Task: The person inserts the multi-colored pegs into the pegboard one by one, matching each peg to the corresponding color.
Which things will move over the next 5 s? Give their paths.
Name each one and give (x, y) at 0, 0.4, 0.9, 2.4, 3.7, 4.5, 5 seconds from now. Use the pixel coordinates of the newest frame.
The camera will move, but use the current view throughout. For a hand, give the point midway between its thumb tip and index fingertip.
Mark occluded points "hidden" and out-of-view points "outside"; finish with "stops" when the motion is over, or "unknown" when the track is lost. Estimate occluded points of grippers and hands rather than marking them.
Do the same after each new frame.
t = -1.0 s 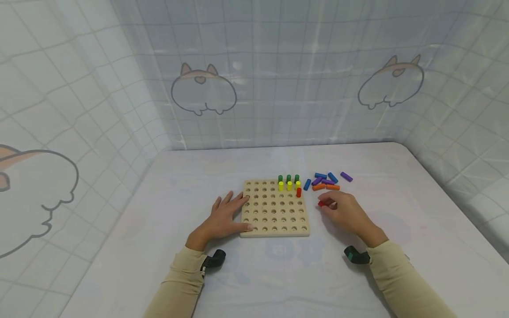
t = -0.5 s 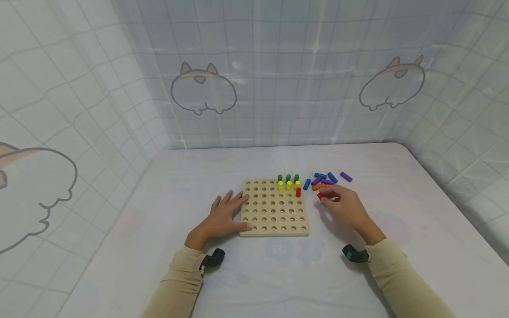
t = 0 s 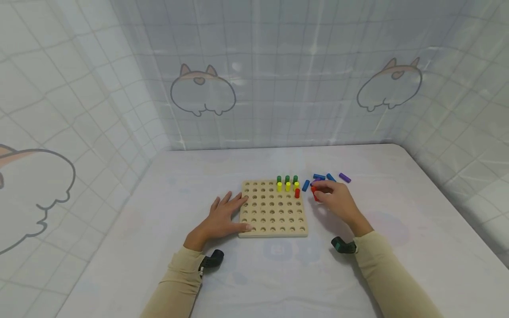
red peg: (314, 192) (308, 190) (303, 184) (293, 182) (289, 190) stops
right hand: (307, 190) (301, 186) (297, 180) (285, 181) (283, 191) (317, 185) (335, 188)

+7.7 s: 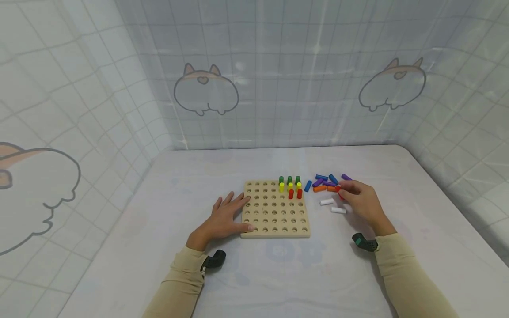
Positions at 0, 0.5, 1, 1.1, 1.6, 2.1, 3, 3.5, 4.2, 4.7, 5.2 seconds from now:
red peg: (339, 189) (338, 188) (326, 184) (324, 183) (312, 181) (300, 180) (287, 184) (284, 190) (284, 191) (283, 193) (282, 196)
right hand: (334, 189) (331, 183) (320, 181) (318, 180) (306, 178) (293, 178) (279, 184) (277, 190) (275, 191) (274, 194) (282, 186)

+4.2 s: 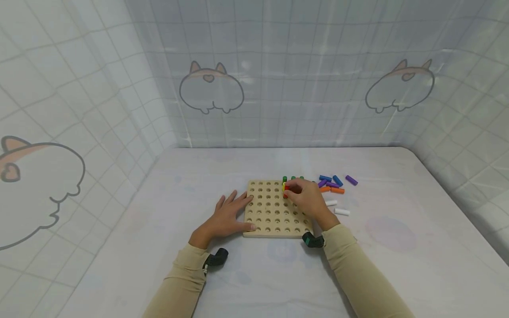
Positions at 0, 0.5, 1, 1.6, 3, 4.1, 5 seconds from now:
white peg: (343, 212) (343, 212) (343, 212) hidden (342, 210) (335, 199) (317, 196)
right hand: (278, 190) (278, 193) (286, 185) (312, 185) (336, 211) (328, 197) (311, 193)

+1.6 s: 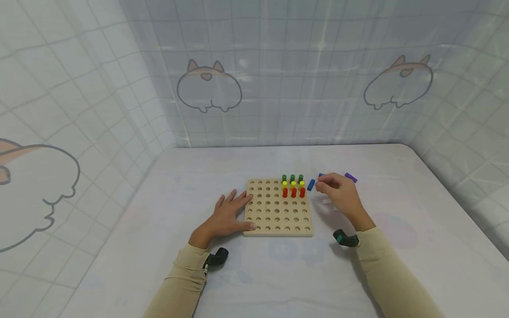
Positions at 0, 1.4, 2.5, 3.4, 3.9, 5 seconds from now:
white peg: hidden (341, 208) (335, 196) (316, 193) (309, 198) (305, 204)
right hand: (311, 183) (335, 208) (327, 194) (310, 191) (304, 197) (300, 201)

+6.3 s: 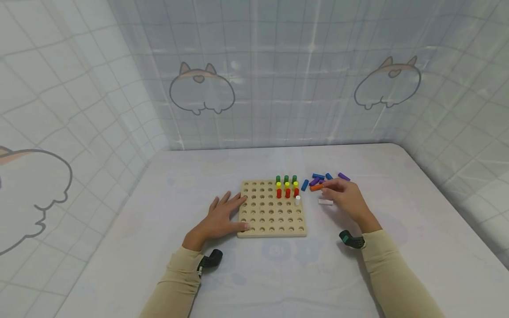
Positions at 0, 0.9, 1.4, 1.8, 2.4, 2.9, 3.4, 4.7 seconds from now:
white peg: (325, 202) (324, 201) (323, 196) (317, 193) (308, 187) (301, 185) (299, 187) (289, 200)
right hand: (316, 189) (317, 202) (316, 196) (309, 190) (304, 181) (296, 181) (293, 184) (283, 200)

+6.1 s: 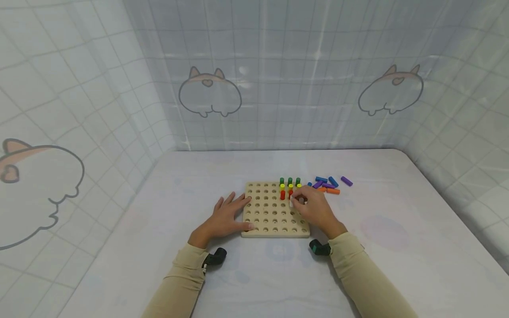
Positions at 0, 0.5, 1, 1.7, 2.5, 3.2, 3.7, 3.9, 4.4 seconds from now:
orange peg: hidden hidden hidden (334, 191) (333, 191) (331, 187) (331, 187) (330, 188) (322, 194)
right hand: (286, 201) (292, 193) (313, 184) (334, 184) (329, 191) (330, 190) (326, 188) (323, 189) (315, 192)

